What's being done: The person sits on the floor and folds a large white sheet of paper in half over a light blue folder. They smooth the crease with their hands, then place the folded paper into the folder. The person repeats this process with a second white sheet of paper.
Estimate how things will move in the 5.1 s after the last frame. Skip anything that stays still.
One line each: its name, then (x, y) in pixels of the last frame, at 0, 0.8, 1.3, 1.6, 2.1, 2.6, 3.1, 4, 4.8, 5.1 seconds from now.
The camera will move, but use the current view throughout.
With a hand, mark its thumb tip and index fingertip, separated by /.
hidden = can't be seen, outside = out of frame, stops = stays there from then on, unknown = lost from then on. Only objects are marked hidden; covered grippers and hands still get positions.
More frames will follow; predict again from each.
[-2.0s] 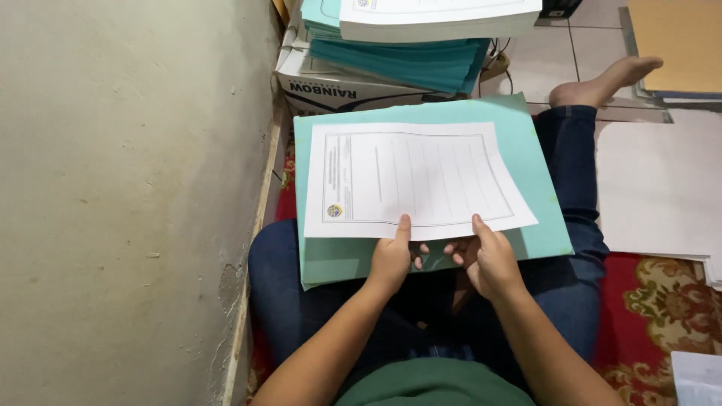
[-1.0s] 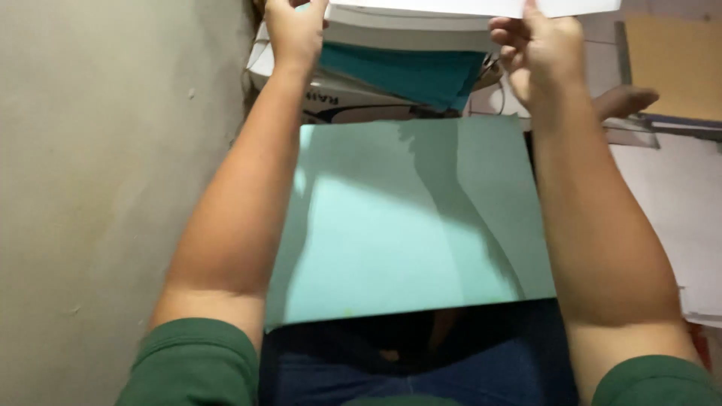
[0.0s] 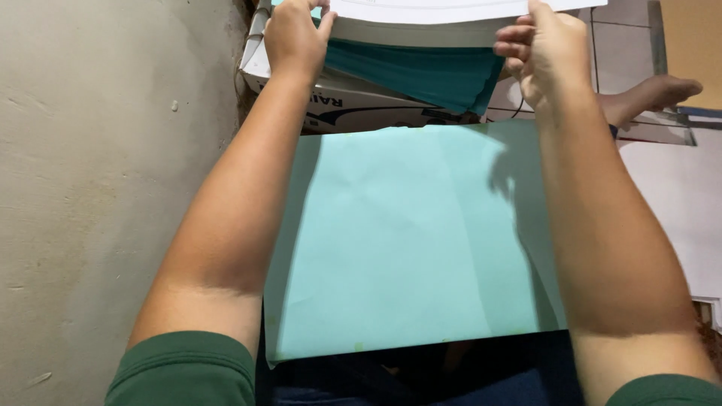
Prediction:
printed white form with logo: (460, 8) outside outside outside outside outside outside outside hidden hidden
light blue folder board: (417, 235) (413, 229) (464, 344) outside (461, 368) (463, 318) (433, 249) (441, 252) (434, 233) (434, 233)
left hand: (332, 11)/(325, 17) (278, 218)/(278, 220) (221, 309)/(254, 265) (143, 372)/(182, 298) (233, 331)/(251, 292) (285, 274)/(299, 246) (290, 217)/(304, 216) (285, 248)/(270, 222) (583, 222)/(572, 227) (579, 226)/(575, 222)
right hand: (530, 3)/(518, 23) (540, 182)/(539, 182) outside/(718, 361) outside (700, 327)/(690, 303) (640, 290)/(632, 270) (566, 216)/(558, 210) (578, 229)/(586, 210) (584, 219)/(573, 210) (591, 233)/(592, 227)

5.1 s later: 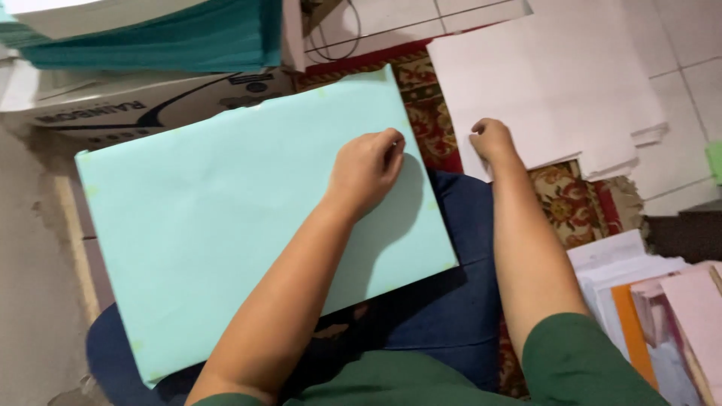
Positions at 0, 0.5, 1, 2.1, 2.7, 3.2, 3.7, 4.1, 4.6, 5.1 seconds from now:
right hand: (472, 136)/(473, 129) (467, 152)/(485, 138) (453, 152)/(484, 128) (464, 143)/(477, 128) (467, 143)/(475, 126) (459, 144)/(467, 123) (477, 144)/(479, 117) (509, 170)/(504, 169) (484, 183)/(497, 169) (485, 187)/(508, 164)

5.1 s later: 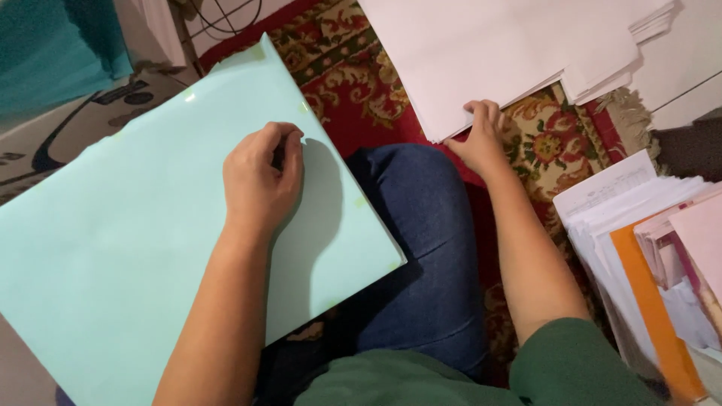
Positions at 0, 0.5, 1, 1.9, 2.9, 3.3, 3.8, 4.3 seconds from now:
large white sheet with tabs: (502, 34) (502, 34) outside (75, 305) (95, 294) (108, 279) stops
left hand: (291, 137)/(296, 140) (291, 136)/(296, 140) (290, 144)/(290, 142) outside (182, 356)/(164, 320) (192, 326)/(166, 291) (176, 325)/(144, 289) (170, 325)/(138, 289)
right hand: (445, 145)/(466, 112) (444, 138)/(465, 107) (509, 74)/(505, 78) (247, 402)/(208, 396) (227, 327)/(237, 322) (206, 325)/(178, 305) (183, 320)/(150, 284) (178, 324)/(147, 286)

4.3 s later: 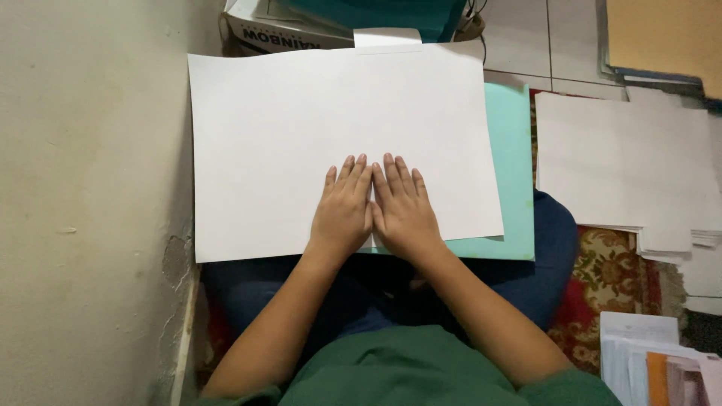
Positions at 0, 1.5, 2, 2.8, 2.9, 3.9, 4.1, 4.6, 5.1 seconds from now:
left hand: (367, 202)/(370, 166) (414, 198)/(408, 173) (368, 191)/(351, 159) (410, 199)/(407, 165) (383, 191)/(378, 158) (378, 191)/(366, 159) stops
right hand: (370, 205)/(373, 168) (421, 191)/(428, 159) (428, 188)/(433, 158) (433, 188)/(433, 159) (425, 189)/(431, 159) (396, 194)/(404, 162) (399, 193)/(403, 162) (381, 199)/(385, 166) (385, 202)/(387, 168)

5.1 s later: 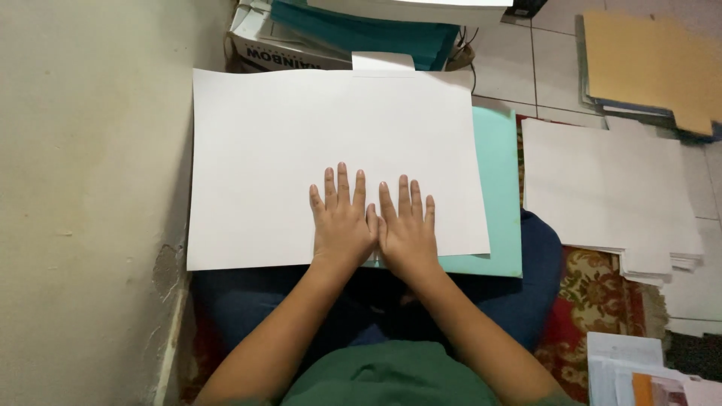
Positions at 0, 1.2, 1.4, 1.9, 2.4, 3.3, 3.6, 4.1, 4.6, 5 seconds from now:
large white sheet with tabs: (335, 167) (336, 167) (341, 165) (341, 169) (339, 178) (325, 180) (311, 177) stops
left hand: (372, 208)/(361, 174) (370, 212)/(359, 176) (369, 211)/(358, 179) (371, 214)/(359, 182) (385, 274)/(405, 237) (419, 273)/(430, 234) (431, 259)/(418, 222) (416, 258)/(413, 221) (408, 242)/(403, 205) (407, 242)/(403, 205)
right hand: (379, 218)/(381, 185) (438, 381)/(459, 396) (488, 368)/(514, 391) (515, 343)/(564, 365) (477, 231)/(478, 216) (447, 237)/(448, 210) (433, 235)/(421, 217) (433, 244)/(415, 223) (422, 241)/(410, 206) (405, 188)/(408, 158)

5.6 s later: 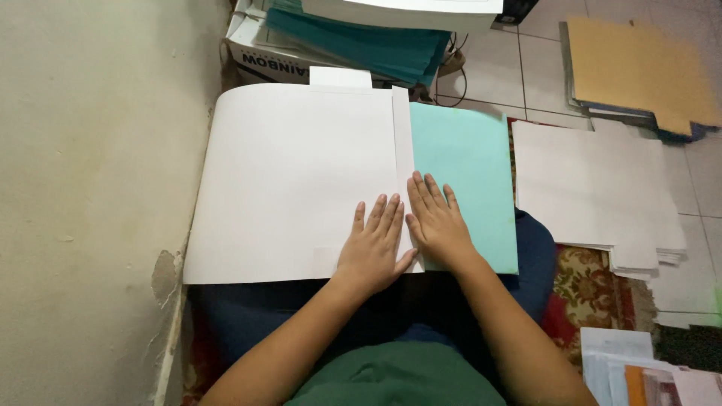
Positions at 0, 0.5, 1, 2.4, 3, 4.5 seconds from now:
left hand: (418, 253)/(402, 208) (401, 276)/(418, 235) (391, 282)/(414, 253) (420, 301)/(404, 240) (379, 277)/(402, 235) (382, 274)/(401, 239)
right hand: (406, 216)/(409, 184) (398, 173)/(401, 145) (403, 206)/(407, 175) (405, 168)/(409, 142) (406, 198)/(408, 166) (400, 138)/(409, 113)

